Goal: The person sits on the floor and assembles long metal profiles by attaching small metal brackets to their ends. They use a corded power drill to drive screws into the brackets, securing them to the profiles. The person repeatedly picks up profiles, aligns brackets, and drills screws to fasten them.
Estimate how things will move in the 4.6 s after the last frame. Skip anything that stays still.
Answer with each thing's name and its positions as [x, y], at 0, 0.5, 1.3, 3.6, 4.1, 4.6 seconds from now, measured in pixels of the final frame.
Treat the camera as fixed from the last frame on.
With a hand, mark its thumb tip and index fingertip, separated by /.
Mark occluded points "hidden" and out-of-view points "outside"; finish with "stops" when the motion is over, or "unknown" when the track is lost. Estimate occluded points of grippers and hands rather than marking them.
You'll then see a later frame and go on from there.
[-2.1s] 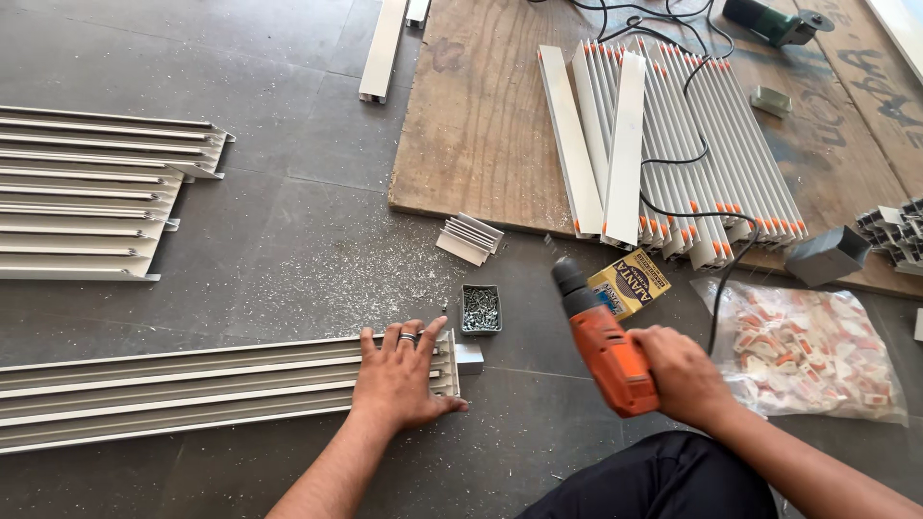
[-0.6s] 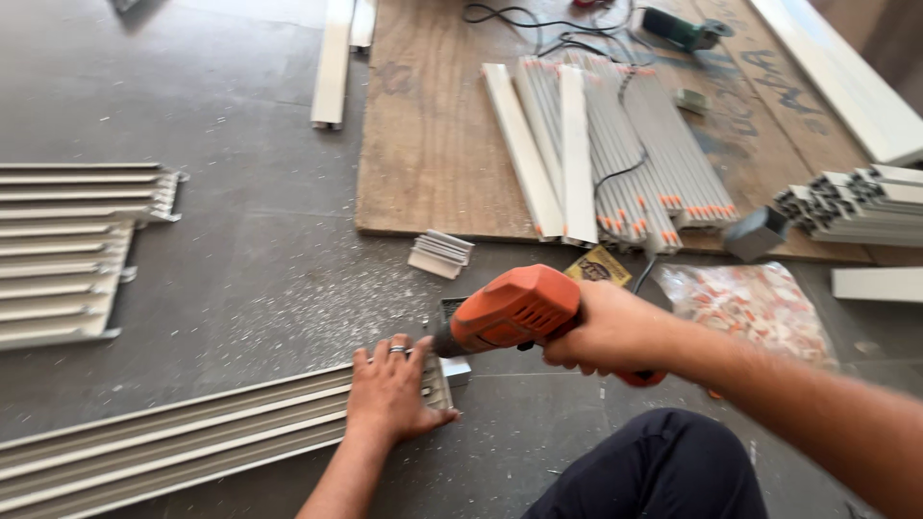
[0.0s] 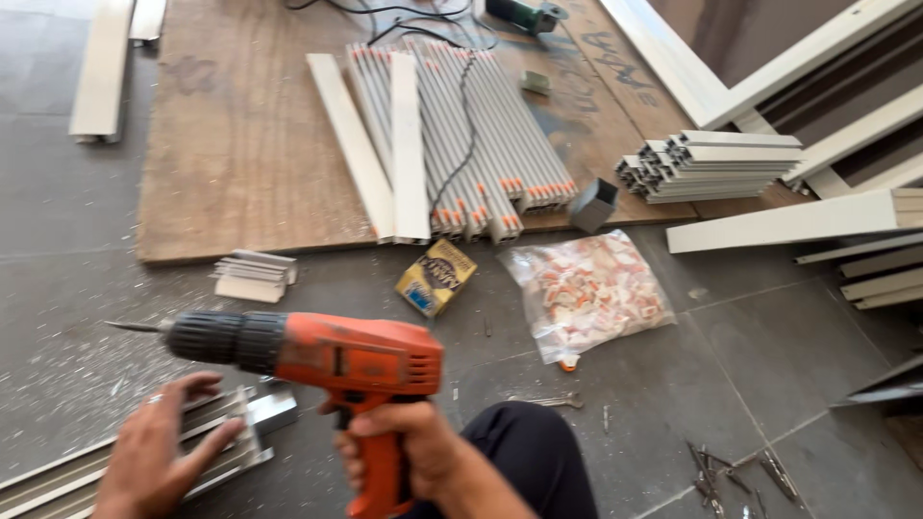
orange corded power drill: [353, 363] [398, 317] [411, 301] [378, 324] [348, 346] [223, 373]
small metal screw: hidden hidden hidden [141, 318] [177, 424] hidden
left hand: [243, 421]/[209, 380] [154, 428]/[133, 409] [285, 340]/[288, 336] [104, 344]/[132, 309] [251, 502]/[187, 395] [242, 495]/[200, 408]
right hand: [364, 424]/[329, 407] [400, 367]/[365, 359] [405, 339]/[381, 334] [372, 383]/[349, 369] [361, 405]/[360, 387] [274, 416]/[287, 404]

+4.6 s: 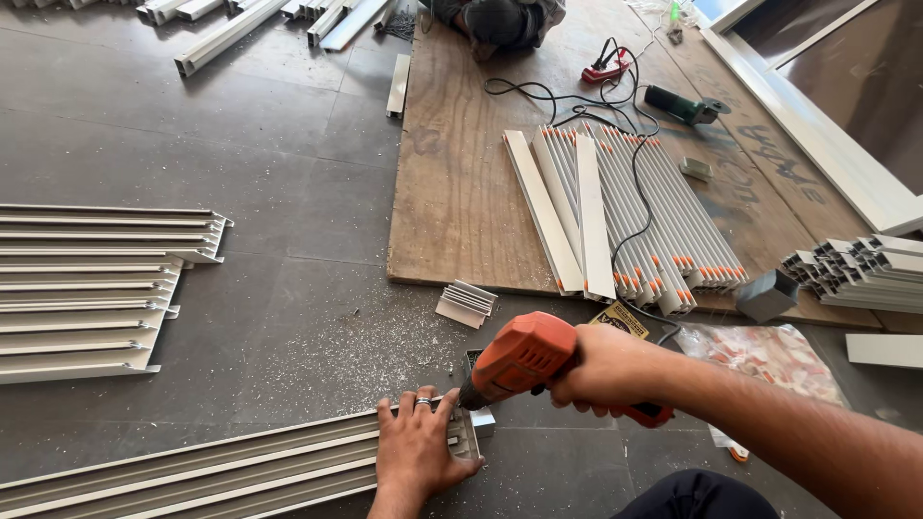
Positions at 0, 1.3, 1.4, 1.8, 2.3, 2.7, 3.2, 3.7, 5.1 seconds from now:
orange corded power drill: [522, 358] [498, 365] [496, 362] [500, 366] [500, 373] stops
right hand: [562, 399]/[563, 394] [546, 402]/[539, 397] [542, 400]/[536, 393] [543, 401]/[542, 390] [545, 401]/[558, 394] [544, 402]/[549, 389] [545, 397]/[555, 385] stops

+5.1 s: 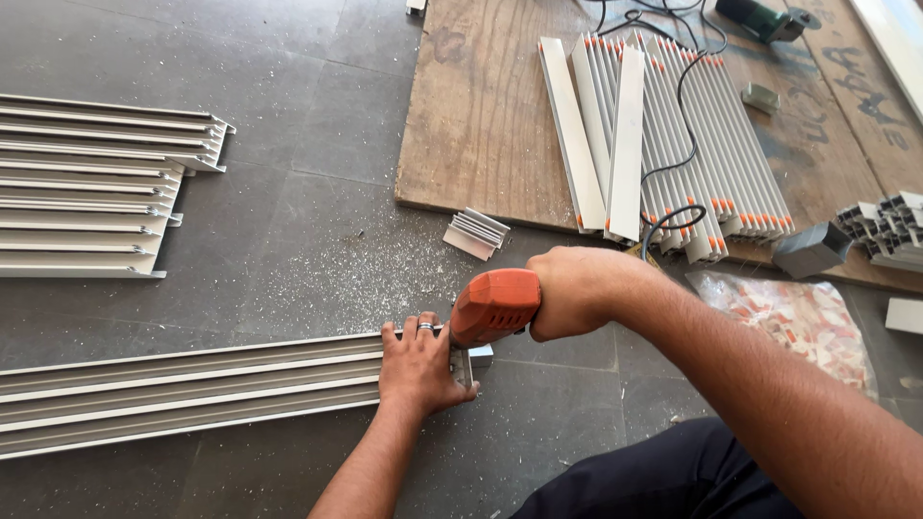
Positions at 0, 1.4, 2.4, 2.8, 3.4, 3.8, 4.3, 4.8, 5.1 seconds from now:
right hand: [550, 331]/[556, 322] [549, 333]/[555, 322] [526, 364]/[558, 338] [532, 339]/[548, 320] [541, 335]/[562, 334] [542, 339]/[553, 337] [542, 334]/[555, 329] stops

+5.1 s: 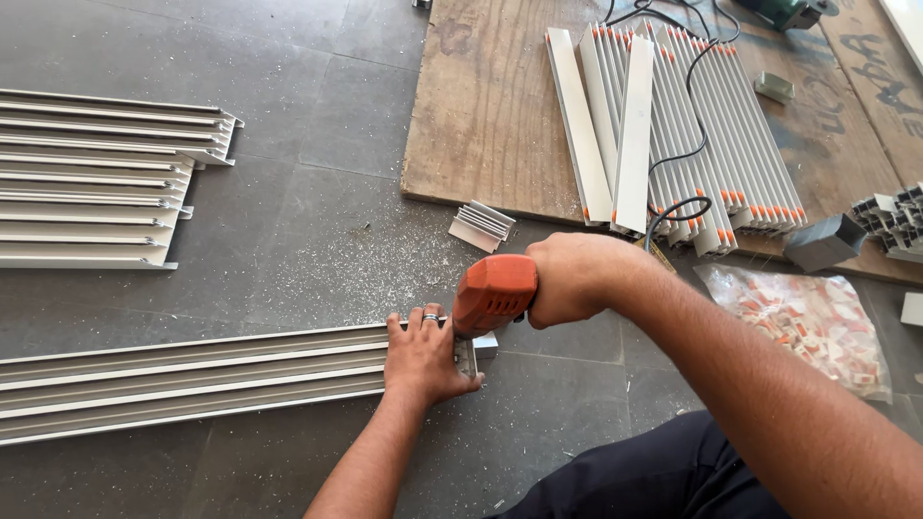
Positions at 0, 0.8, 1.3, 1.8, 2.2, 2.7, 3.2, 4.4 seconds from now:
right hand: [548, 319]/[556, 309] [549, 319]/[553, 305] [549, 321]/[555, 307] [546, 321]/[552, 308] [529, 336]/[549, 311] [526, 331]/[534, 304] [538, 332]/[530, 303] [545, 327]/[549, 310]

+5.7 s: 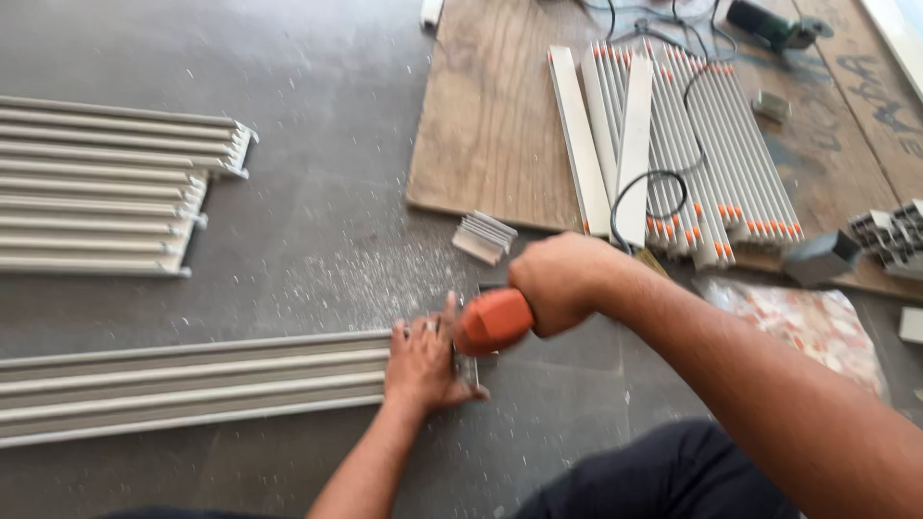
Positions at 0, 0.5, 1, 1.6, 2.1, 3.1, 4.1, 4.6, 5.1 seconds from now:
orange corded power drill: [493, 321] [600, 292] [588, 375] [644, 330] [632, 305] [595, 320] [585, 338] [594, 328] [615, 323]
small metal screw: hidden hidden hidden hidden hidden [439, 273] [430, 299] [451, 297] [468, 279]
left hand: [484, 406]/[444, 296] [466, 416]/[436, 312] [456, 408]/[438, 314] [465, 408]/[441, 309] [490, 318]/[489, 306] [420, 272]/[433, 276] [423, 285]/[423, 297] [451, 392]/[411, 310] [439, 400]/[418, 317]
right hand: [548, 323]/[542, 311] [605, 350]/[600, 310] [585, 429]/[578, 415] [633, 376]/[615, 365] [614, 331]/[596, 323] [591, 367]/[563, 350] [584, 390]/[555, 366] [594, 379]/[564, 358] [609, 376]/[583, 356]

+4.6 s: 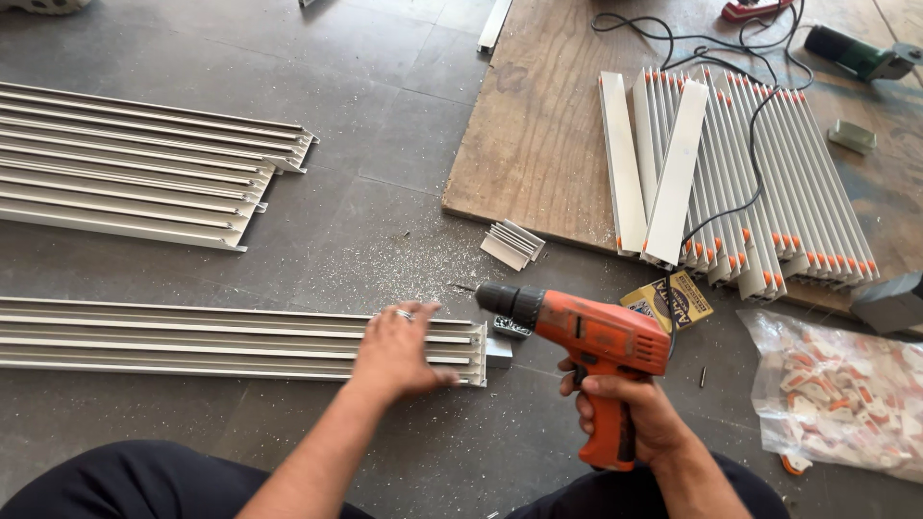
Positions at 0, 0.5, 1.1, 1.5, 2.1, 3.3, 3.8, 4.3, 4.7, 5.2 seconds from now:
orange corded power drill: [598, 333] [620, 331] [557, 319] [524, 313] [502, 313] [498, 321] stops
small metal screw: [461, 287] [481, 273] [452, 351] hidden hidden hidden hidden hidden hidden hidden
left hand: [456, 381]/[430, 300] [445, 389]/[436, 308] [478, 383]/[443, 311] stops
right hand: [590, 382]/[567, 361] [606, 381]/[586, 361] [565, 379]/[567, 363] [541, 374]/[548, 360] [538, 360]/[535, 351] [543, 348]/[551, 335] [546, 349]/[555, 337] [548, 348]/[559, 340] [546, 347]/[554, 339] [544, 347]/[552, 336]

